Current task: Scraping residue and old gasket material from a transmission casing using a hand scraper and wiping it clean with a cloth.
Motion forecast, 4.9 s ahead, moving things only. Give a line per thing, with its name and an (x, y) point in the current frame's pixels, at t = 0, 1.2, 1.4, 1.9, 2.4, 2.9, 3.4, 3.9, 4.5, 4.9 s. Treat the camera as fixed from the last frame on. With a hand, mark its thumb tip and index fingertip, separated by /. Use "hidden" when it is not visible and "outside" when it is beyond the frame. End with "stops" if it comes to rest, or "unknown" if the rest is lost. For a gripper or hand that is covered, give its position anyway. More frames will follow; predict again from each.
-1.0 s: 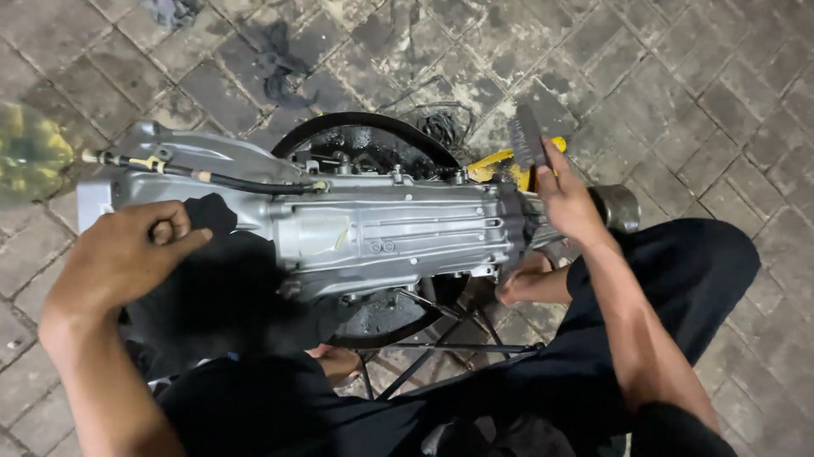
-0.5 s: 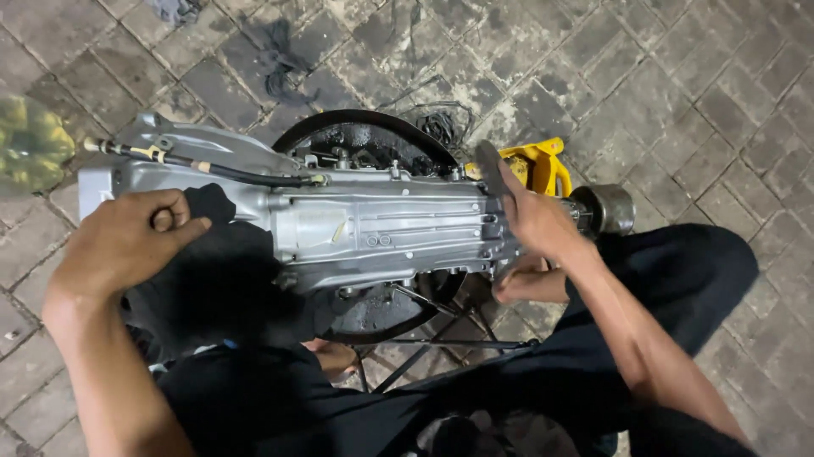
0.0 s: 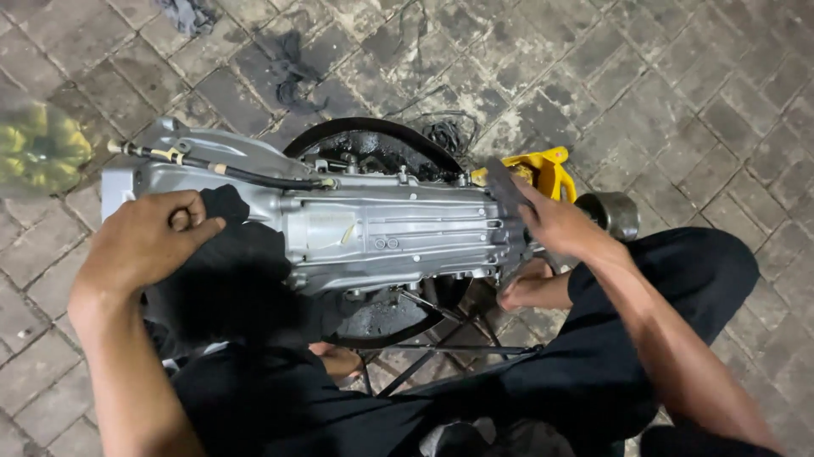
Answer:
grey hand scraper: (505, 190) (478, 180) (473, 170) (460, 163) (476, 172) (507, 182) (462, 184) (455, 176) (443, 177) (458, 183)
right hand: (520, 209)/(511, 173) (495, 193)/(479, 160) (488, 182)/(472, 163) (476, 180)/(461, 151) (489, 189)/(483, 159) (531, 189)/(535, 182) (472, 195)/(488, 188) (474, 176)/(512, 191) (456, 183)/(499, 195) (464, 192)/(512, 195)

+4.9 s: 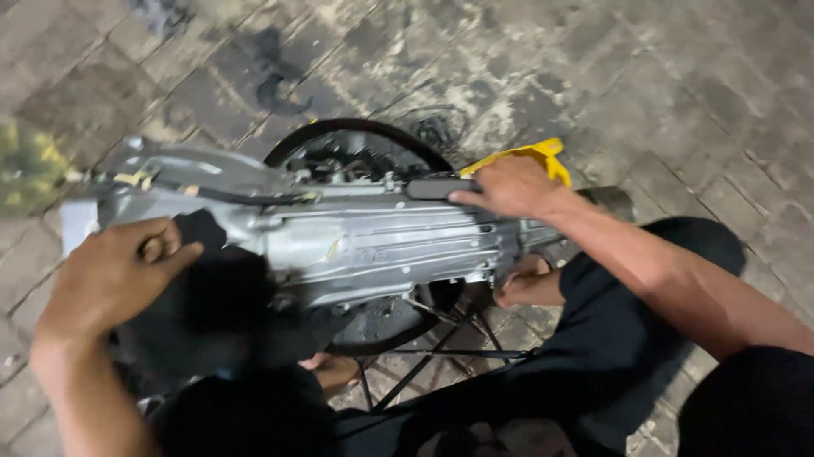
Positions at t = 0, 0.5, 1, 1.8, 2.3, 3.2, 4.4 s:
grey hand scraper: (445, 189) (451, 182) (459, 193) (437, 188) (434, 185) (457, 142) (418, 172)
left hand: (197, 249)/(152, 268) (191, 245)/(160, 266) (183, 243)/(161, 267) (201, 232)/(170, 237) (218, 234)/(188, 234) (217, 234)/(193, 232) (212, 233)/(201, 236)
right hand: (451, 199)/(501, 199) (477, 201)/(477, 180) (484, 197)/(505, 220) (493, 202)/(484, 213) (494, 185)/(478, 189) (504, 136)/(495, 135) (422, 176)/(417, 147)

